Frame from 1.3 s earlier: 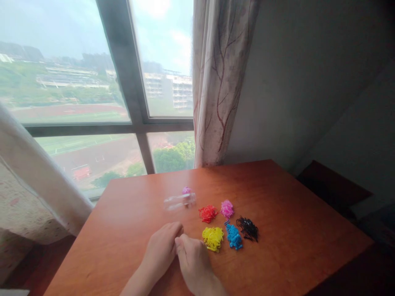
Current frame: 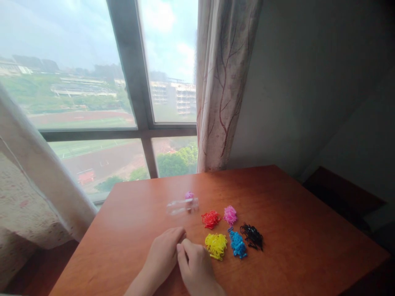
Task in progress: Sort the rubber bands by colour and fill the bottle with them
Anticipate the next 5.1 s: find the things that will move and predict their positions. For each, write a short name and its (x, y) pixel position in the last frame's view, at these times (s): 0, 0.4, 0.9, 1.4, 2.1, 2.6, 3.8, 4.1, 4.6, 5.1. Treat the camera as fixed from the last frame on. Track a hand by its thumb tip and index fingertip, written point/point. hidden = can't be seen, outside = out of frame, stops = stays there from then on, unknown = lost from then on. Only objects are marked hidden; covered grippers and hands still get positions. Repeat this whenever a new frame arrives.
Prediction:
clear plastic bottle: (183, 206) (183, 206) (183, 206) (183, 206) (185, 214) (175, 217) (178, 219) (178, 219) (179, 220) (181, 222)
bunch of yellow rubber bands: (216, 245) (216, 245) (216, 245) (216, 245) (216, 245) (216, 245) (216, 245) (216, 245) (208, 240) (216, 233)
left hand: (180, 245)/(183, 246) (180, 244)/(182, 246) (180, 246)/(183, 246) (180, 238)/(185, 238) (178, 221)/(183, 208) (168, 229)/(170, 212) (174, 229)/(175, 213) (174, 228)/(176, 214) (176, 230)/(177, 215) (178, 231)/(181, 215)
right hand: (181, 245)/(181, 260) (181, 244)/(180, 260) (180, 245)/(180, 261) (180, 245)/(179, 261) (175, 255)/(172, 261) (215, 233)/(210, 228) (210, 255)/(214, 232) (205, 245)/(210, 229) (199, 241)/(204, 235) (204, 233)/(204, 236)

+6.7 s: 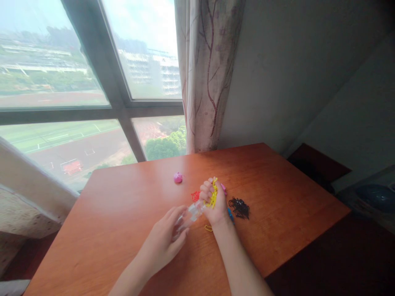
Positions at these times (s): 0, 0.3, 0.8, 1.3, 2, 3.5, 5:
bunch of yellow rubber bands: (213, 195) (213, 196) (212, 195) (212, 195) (208, 195) (210, 202) (209, 208)
right hand: (214, 179)/(214, 185) (213, 178)/(213, 186) (213, 179)/(213, 186) (213, 180)/(213, 185) (208, 179)/(208, 181) (217, 177)/(213, 189) (208, 179)/(205, 191)

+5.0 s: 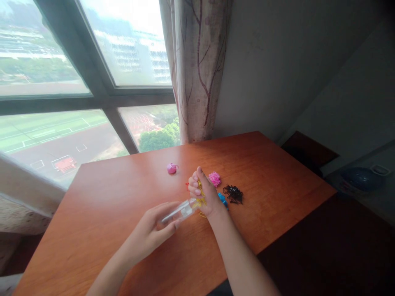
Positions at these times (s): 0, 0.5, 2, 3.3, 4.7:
left hand: (180, 220)/(186, 204) (186, 215)/(190, 199) (182, 210)/(182, 195) (182, 211)/(183, 196) (182, 211)/(185, 199)
right hand: (200, 168)/(197, 180) (204, 166)/(201, 178) (191, 185)/(199, 183) (195, 185)/(198, 179) (200, 172)/(200, 172)

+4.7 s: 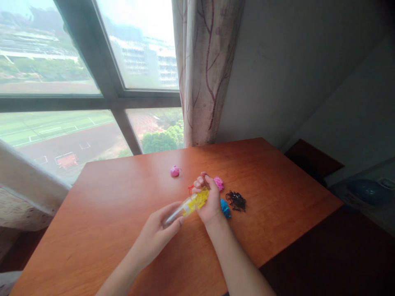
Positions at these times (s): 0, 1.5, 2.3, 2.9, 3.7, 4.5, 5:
bunch of yellow rubber bands: (198, 200) (198, 202) (197, 201) (193, 199) (187, 204) stops
right hand: (204, 176)/(204, 177) (213, 170)/(210, 178) (201, 175)/(196, 179) (200, 184)/(204, 178) (193, 196)/(194, 182) (204, 175)/(201, 173) (201, 182)/(193, 171)

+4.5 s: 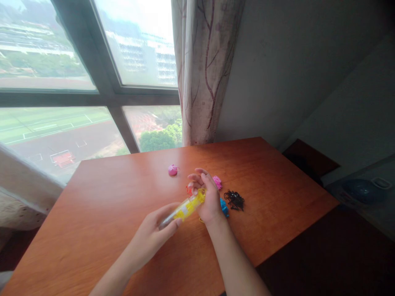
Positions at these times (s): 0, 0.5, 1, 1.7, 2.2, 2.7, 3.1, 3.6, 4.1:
clear plastic bottle: (180, 213) (179, 211) (178, 207) (178, 210) (179, 208) (173, 203) (159, 198) stops
bunch of yellow rubber bands: (189, 205) (187, 205) (183, 201) (178, 211) (178, 209) (172, 205) (156, 206) stops
single yellow rubber band: hidden hidden hidden hidden hidden hidden (202, 222) (194, 217) (186, 212)
left hand: (184, 219)/(187, 205) (184, 217)/(186, 202) (181, 212)/(181, 197) (182, 217)/(182, 198) (182, 217)/(182, 198) (177, 213)/(176, 196) (167, 205)/(160, 190) stops
right hand: (202, 174)/(199, 172) (199, 181)/(191, 170) (197, 180)/(183, 172) (190, 197)/(187, 174) (196, 181)/(189, 175) (203, 174)/(198, 173) (204, 212)/(198, 207) (199, 205)/(194, 204) (194, 214)/(188, 213)

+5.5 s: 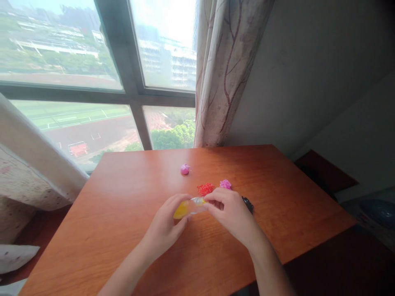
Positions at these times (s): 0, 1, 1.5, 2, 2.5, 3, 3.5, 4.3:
bunch of blue rubber bands: (231, 211) (231, 211) (231, 211) (231, 211) (231, 211) (231, 211) (225, 216) hidden
right hand: (205, 204)/(202, 206) (242, 203)/(235, 200) (228, 209)/(222, 200) (229, 210)/(225, 201) (228, 209)/(222, 199) (234, 209)/(226, 199) (219, 210)/(220, 209) (243, 193)/(245, 210)

